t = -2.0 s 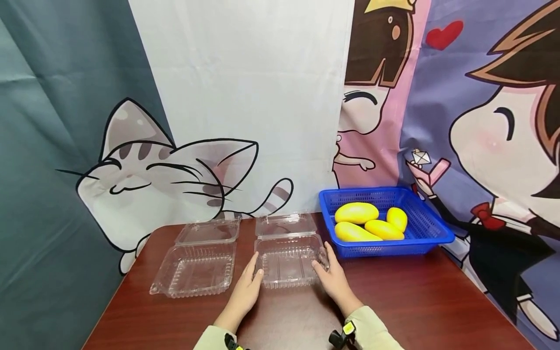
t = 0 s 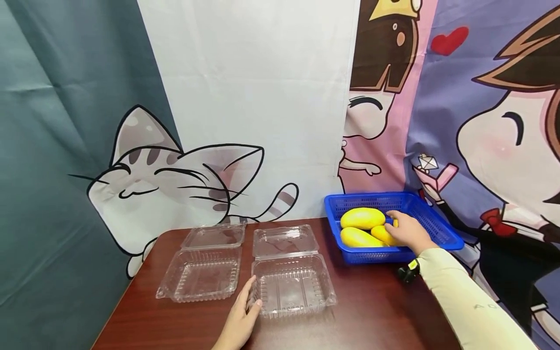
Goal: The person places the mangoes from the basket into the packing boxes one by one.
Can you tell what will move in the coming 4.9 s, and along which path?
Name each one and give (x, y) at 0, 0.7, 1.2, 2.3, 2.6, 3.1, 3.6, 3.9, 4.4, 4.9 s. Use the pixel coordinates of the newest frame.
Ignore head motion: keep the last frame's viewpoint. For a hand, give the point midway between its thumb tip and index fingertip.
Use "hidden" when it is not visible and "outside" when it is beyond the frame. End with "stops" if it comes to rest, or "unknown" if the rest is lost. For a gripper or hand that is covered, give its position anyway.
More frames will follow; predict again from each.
small yellow mango: (382, 234) (383, 233) (382, 233) (305, 239) (288, 262) (275, 287) (273, 291) (274, 294) stops
right hand: (386, 219) (387, 236) (387, 236) (309, 243) (289, 266) (276, 290) (272, 295) (274, 292) (323, 223) (354, 227)

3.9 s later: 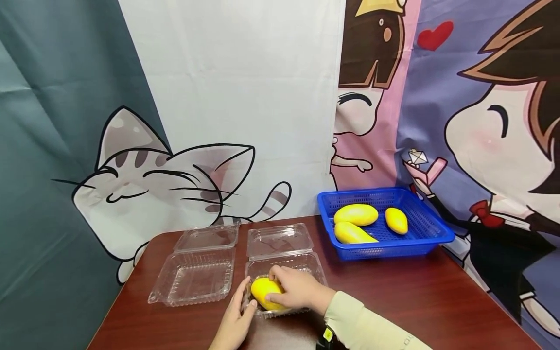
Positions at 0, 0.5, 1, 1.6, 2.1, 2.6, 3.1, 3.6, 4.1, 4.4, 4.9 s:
large yellow mango: (353, 234) (353, 234) (347, 233) (346, 232) (350, 219) (337, 208) (315, 231) (301, 257) (293, 264) (288, 269) (291, 274)
right hand: (268, 292) (315, 221) (347, 224) (346, 231) (342, 210) (335, 190) (320, 217) (306, 245) (299, 261) (302, 265) (306, 262)

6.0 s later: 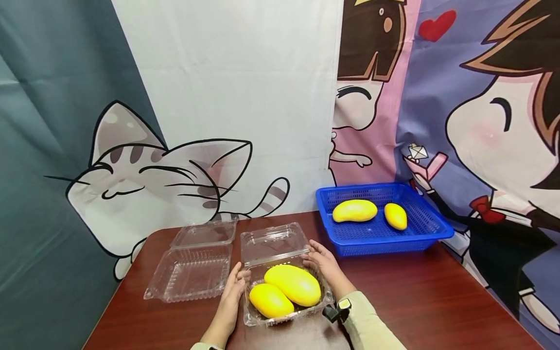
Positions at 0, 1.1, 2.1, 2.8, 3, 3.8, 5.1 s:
clear plastic clamshell box: (279, 275) (279, 265) (283, 273) (288, 285) (288, 287) (285, 266) (278, 254)
small yellow mango: (271, 301) (271, 303) (276, 309) (279, 317) (278, 317) (272, 281) (266, 264)
large yellow mango: (293, 285) (293, 286) (298, 291) (302, 298) (302, 299) (293, 267) (286, 252)
left hand: (241, 273) (239, 270) (236, 264) (234, 256) (236, 258) (246, 261) (243, 267)
right hand: (309, 249) (312, 236) (315, 232) (321, 236) (319, 240) (313, 246) (316, 256)

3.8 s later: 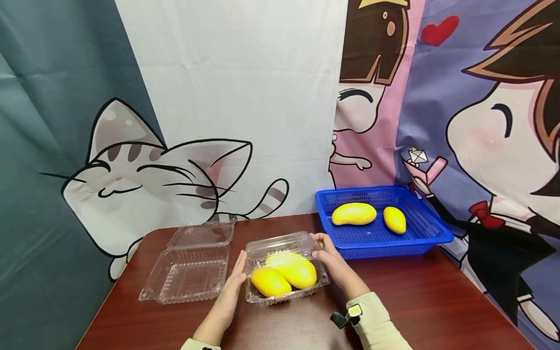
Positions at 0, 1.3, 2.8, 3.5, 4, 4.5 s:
clear plastic clamshell box: (284, 268) (276, 257) (280, 255) (280, 265) (296, 283) (318, 303)
small yellow mango: (270, 283) (264, 266) (264, 265) (267, 277) (284, 297) (306, 320)
large yellow mango: (292, 269) (285, 255) (286, 254) (288, 264) (304, 280) (324, 298)
left hand: (244, 263) (241, 268) (244, 271) (245, 275) (260, 291) (277, 312)
right hand: (312, 249) (315, 259) (316, 254) (314, 258) (333, 267) (358, 281)

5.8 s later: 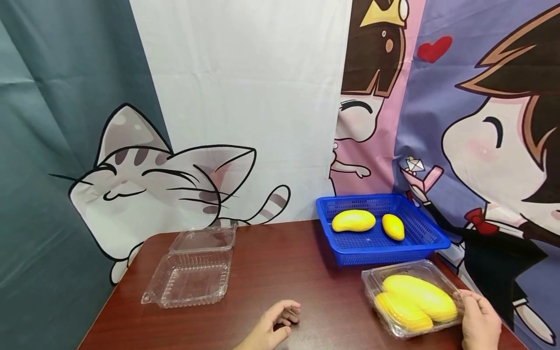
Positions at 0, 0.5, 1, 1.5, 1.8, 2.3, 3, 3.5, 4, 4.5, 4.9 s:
clear plastic clamshell box: (413, 298) (435, 294) (443, 292) stops
clear plastic clamshell box: (195, 267) (195, 267) (195, 267) (195, 267) (195, 267) (195, 267) (198, 269) (211, 267) (242, 267) (276, 268) (278, 266)
small yellow mango: (403, 312) (424, 310) (442, 302) stops
large yellow mango: (421, 297) (442, 295) (451, 292) stops
left hand: (294, 321) (293, 321) (293, 320) (279, 296) (243, 271) (141, 262) (152, 275) (171, 276) (205, 278) (242, 278) (251, 278)
right hand: (464, 294) (489, 291) (496, 285) (407, 256) (370, 241) (327, 238) (280, 271) (291, 264) (292, 264) (295, 260) (299, 264)

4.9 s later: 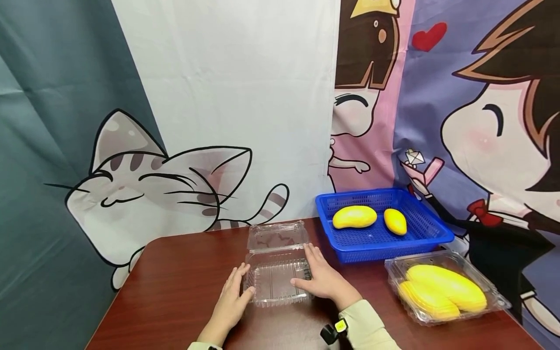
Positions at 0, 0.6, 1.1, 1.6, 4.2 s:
small yellow mango: (395, 222) (395, 222) (395, 222) (395, 222) (372, 216)
right hand: (298, 264) (297, 266) (300, 253) (344, 204) (373, 221)

